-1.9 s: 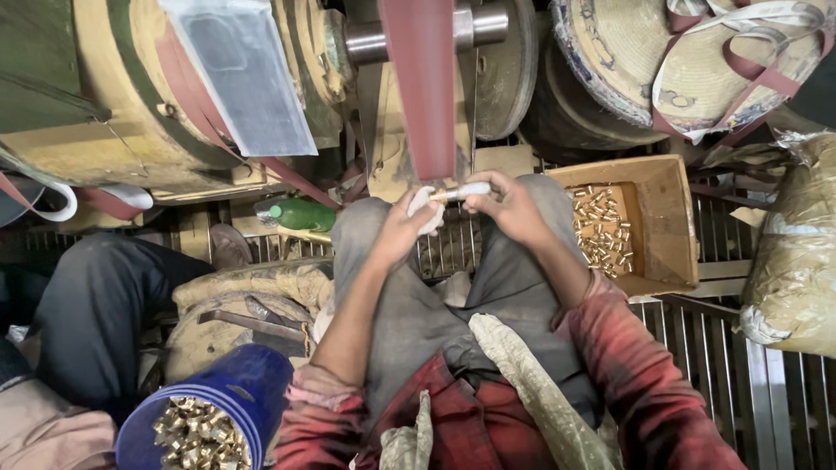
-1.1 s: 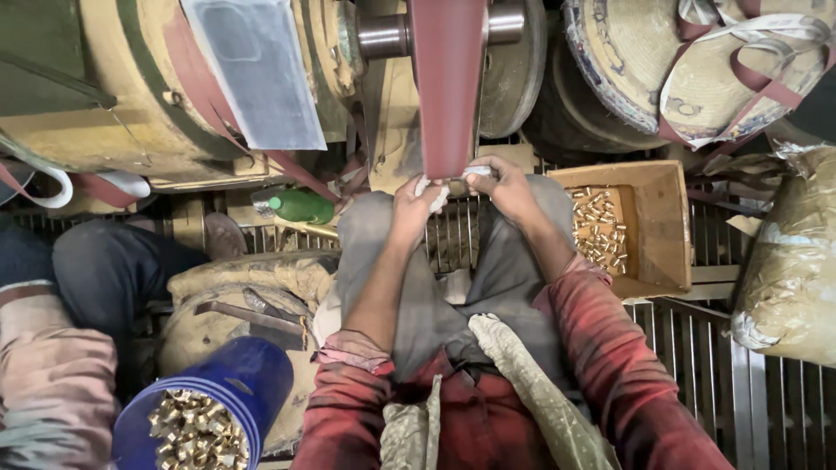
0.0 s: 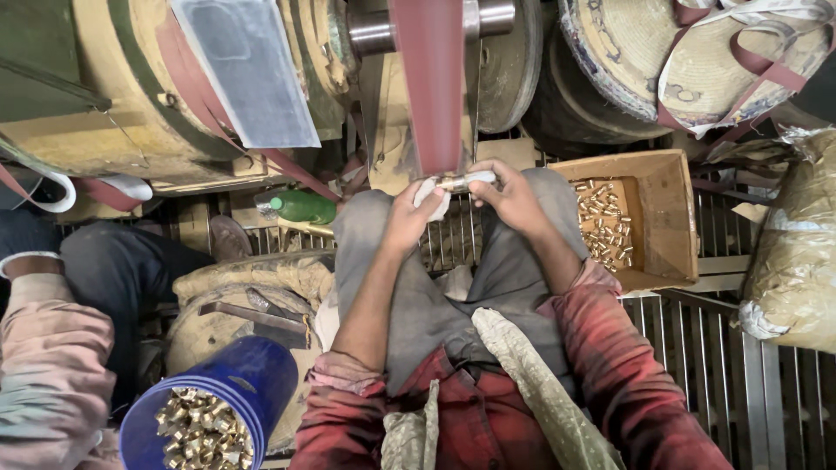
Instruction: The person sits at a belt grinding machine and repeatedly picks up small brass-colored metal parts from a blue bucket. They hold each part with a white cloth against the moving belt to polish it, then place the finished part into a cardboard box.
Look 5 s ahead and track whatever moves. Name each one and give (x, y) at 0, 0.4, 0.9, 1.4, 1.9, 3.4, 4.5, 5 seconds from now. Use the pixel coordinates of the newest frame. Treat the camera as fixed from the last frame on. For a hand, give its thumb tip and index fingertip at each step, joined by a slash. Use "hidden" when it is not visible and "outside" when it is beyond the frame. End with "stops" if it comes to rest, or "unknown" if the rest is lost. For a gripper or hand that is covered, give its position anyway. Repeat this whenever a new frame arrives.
white cloth: (432, 198) (436, 197) (436, 192) (436, 195) (437, 196) (436, 194) (365, 252) (220, 387)
white-handled holding rod: (479, 178) (480, 171) (478, 170) (479, 173) (485, 169) (485, 168) hidden (652, 225)
left hand: (440, 189)/(442, 184) (441, 182)/(446, 179) (442, 179)/(447, 177) (441, 182)/(445, 179) (442, 181)/(446, 178) (442, 178)/(448, 174) (375, 257)/(371, 231) (227, 381)/(214, 367)
right hand: (470, 183)/(469, 172) (468, 174)/(466, 165) (466, 176)/(467, 164) (470, 180)/(471, 167) (470, 166)/(467, 171) (469, 164)/(465, 167) (572, 192)/(569, 183) (627, 211)/(631, 223)

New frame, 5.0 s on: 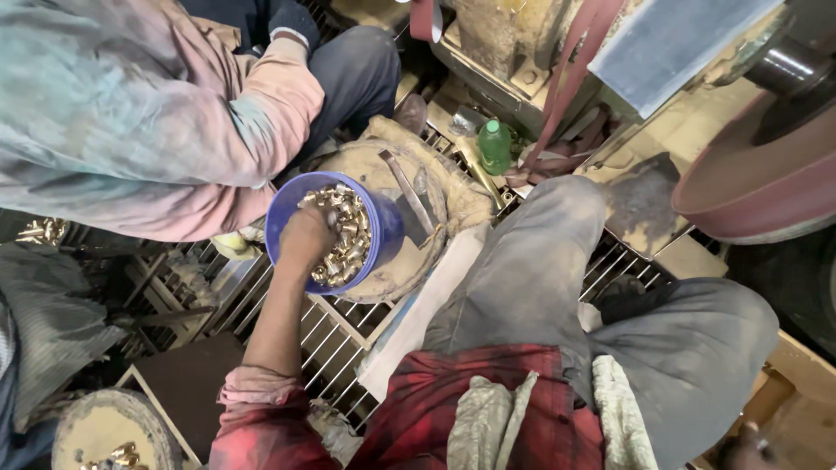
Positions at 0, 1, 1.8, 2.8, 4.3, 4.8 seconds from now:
white cloth: (328, 219) (551, 258) (515, 211) (605, 239) (609, 242) (612, 238)
white-handled holding rod: (762, 445) (598, 289) (647, 314) (666, 257) (676, 261) (655, 249)
small brass part: hidden (578, 257) (627, 279) (630, 238) (634, 242) (632, 232)
left hand: (335, 220)/(336, 203) (573, 266)/(581, 250) (525, 222)/(529, 197) (622, 233)/(624, 233) (627, 236)/(634, 231) (630, 235)/(630, 238)
right hand: (750, 411)/(741, 424) (585, 292)/(594, 271) (635, 312)/(640, 295) (654, 250)/(654, 243) (664, 245)/(656, 244) (675, 238)/(655, 248)

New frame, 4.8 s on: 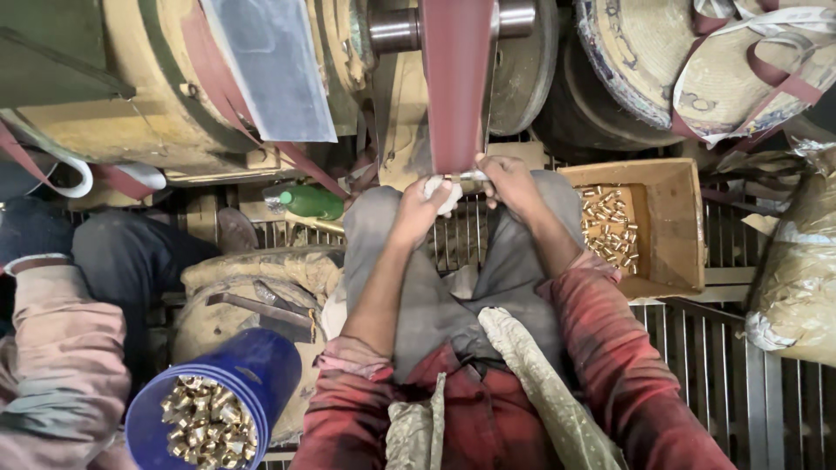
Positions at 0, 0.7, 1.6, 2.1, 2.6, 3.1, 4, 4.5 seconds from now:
white cloth: (444, 193) (436, 215) (444, 189) (436, 194) (444, 191) (445, 190) (400, 230) (182, 370)
white-handled holding rod: (475, 176) (489, 202) (490, 168) (487, 179) (489, 171) (492, 168) hidden hidden
small brass part: (452, 178) (458, 207) (458, 176) (456, 181) (457, 177) (459, 176) hidden hidden
left hand: (451, 181)/(456, 182) (449, 211)/(451, 200) (452, 177)/(455, 174) (446, 190)/(448, 179) (453, 179)/(456, 173) (453, 175)/(457, 169) (409, 237)/(403, 211) (200, 349)/(184, 353)
right hand: (479, 158)/(476, 175) (482, 207)/(480, 198) (472, 168)/(472, 165) (476, 189)/(478, 174) (474, 173)/(475, 166) (477, 159)/(472, 167) (560, 201)/(569, 194) (647, 198)/(647, 209)

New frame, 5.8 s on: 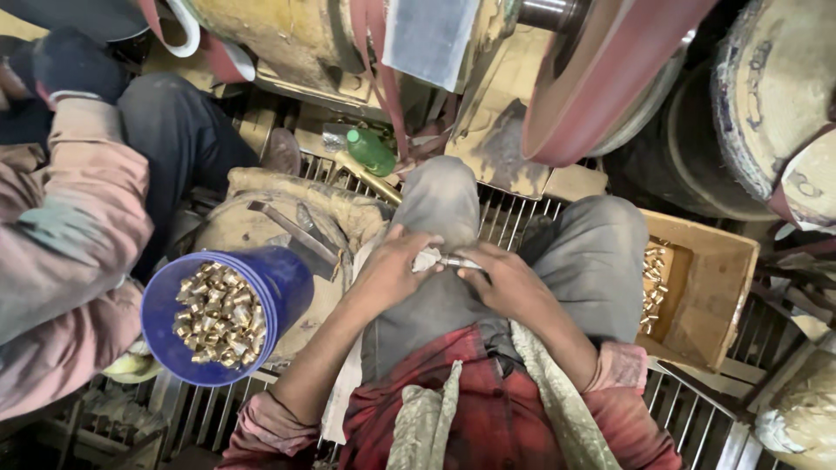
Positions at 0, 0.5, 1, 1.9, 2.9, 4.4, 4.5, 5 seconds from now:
white cloth: (426, 260) (398, 228) (419, 213) (494, 193) (499, 191) stops
white-handled holding rod: (465, 264) (464, 255) (538, 257) (546, 185) (550, 187) stops
small brass part: (441, 262) (444, 246) (509, 237) (513, 182) (515, 180) stops
left hand: (437, 270)/(436, 240) (420, 234)/(414, 215) (430, 223)/(428, 198) (505, 181)/(510, 184) (509, 182)/(513, 181) (511, 181)/(514, 181) (510, 181)/(515, 180) (513, 178)/(518, 175)
right hand: (459, 273)/(451, 252) (468, 255)/(457, 248) (525, 263)/(520, 240) (534, 184)/(535, 175) (539, 189)/(542, 178) (541, 181)/(541, 177) (539, 181)/(540, 177) (539, 175)/(539, 169)

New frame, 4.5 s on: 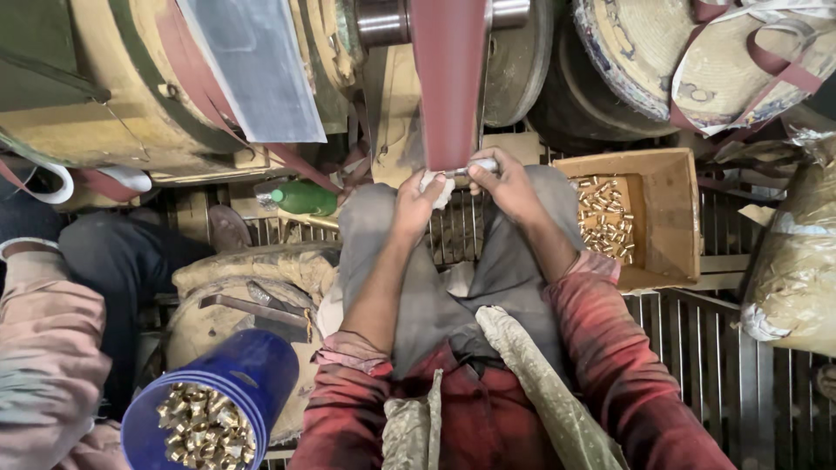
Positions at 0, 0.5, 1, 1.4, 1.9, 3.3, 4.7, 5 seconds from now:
white cloth: (438, 188) (436, 185) (438, 188) (439, 189) (440, 187) (241, 359) (403, 273) (384, 254)
white-handled holding rod: (482, 164) (481, 162) (480, 166) (486, 166) (476, 168) hidden (445, 265) (459, 253)
small brass part: hidden hidden hidden hidden hidden hidden (420, 267) (425, 250)
left hand: (443, 174)/(448, 171) (444, 171)/(449, 166) (443, 176)/(450, 173) (445, 173)/(451, 170) (446, 170)/(451, 167) (254, 353)/(234, 345) (407, 285)/(415, 258) (401, 261)/(395, 240)
right hand: (469, 165)/(468, 160) (465, 160)/(465, 153) (472, 172)/(472, 161) (470, 160)/(467, 160) (474, 148)/(468, 164) (631, 209)/(636, 218) (435, 277)/(429, 258) (449, 261)/(441, 247)

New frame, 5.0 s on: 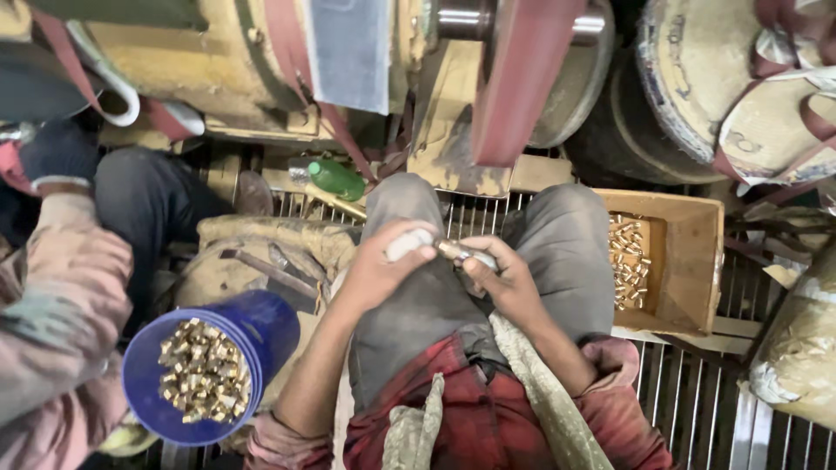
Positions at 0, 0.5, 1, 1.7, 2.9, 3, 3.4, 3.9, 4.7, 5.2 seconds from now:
white cloth: (409, 243) (365, 232) (460, 216) (466, 199) (466, 199) (468, 197) stops
white-handled holding rod: (479, 258) (523, 246) (512, 211) (514, 182) (515, 186) (515, 183) (517, 181) (512, 183) (518, 182) (505, 179)
small brass part: (448, 248) (492, 232) (478, 208) (480, 187) (482, 185) (483, 184) stops
left hand: (424, 253)/(422, 232) (375, 236)/(370, 214) (469, 213)/(472, 203) (472, 185)/(477, 181) (472, 188)/(477, 187) (474, 186)/(479, 187) (476, 185)/(483, 181) (474, 188)/(479, 179) (476, 183)/(481, 177) (480, 178)/(484, 176)
right hand: (468, 264)/(463, 250) (507, 254)/(512, 234) (500, 220)/(500, 204) (496, 180)/(496, 175) (504, 184)/(503, 182) (503, 179)/(502, 181) (502, 172)/(501, 177) (498, 185)/(501, 176) (505, 176)/(502, 176) (512, 154)/(501, 173)

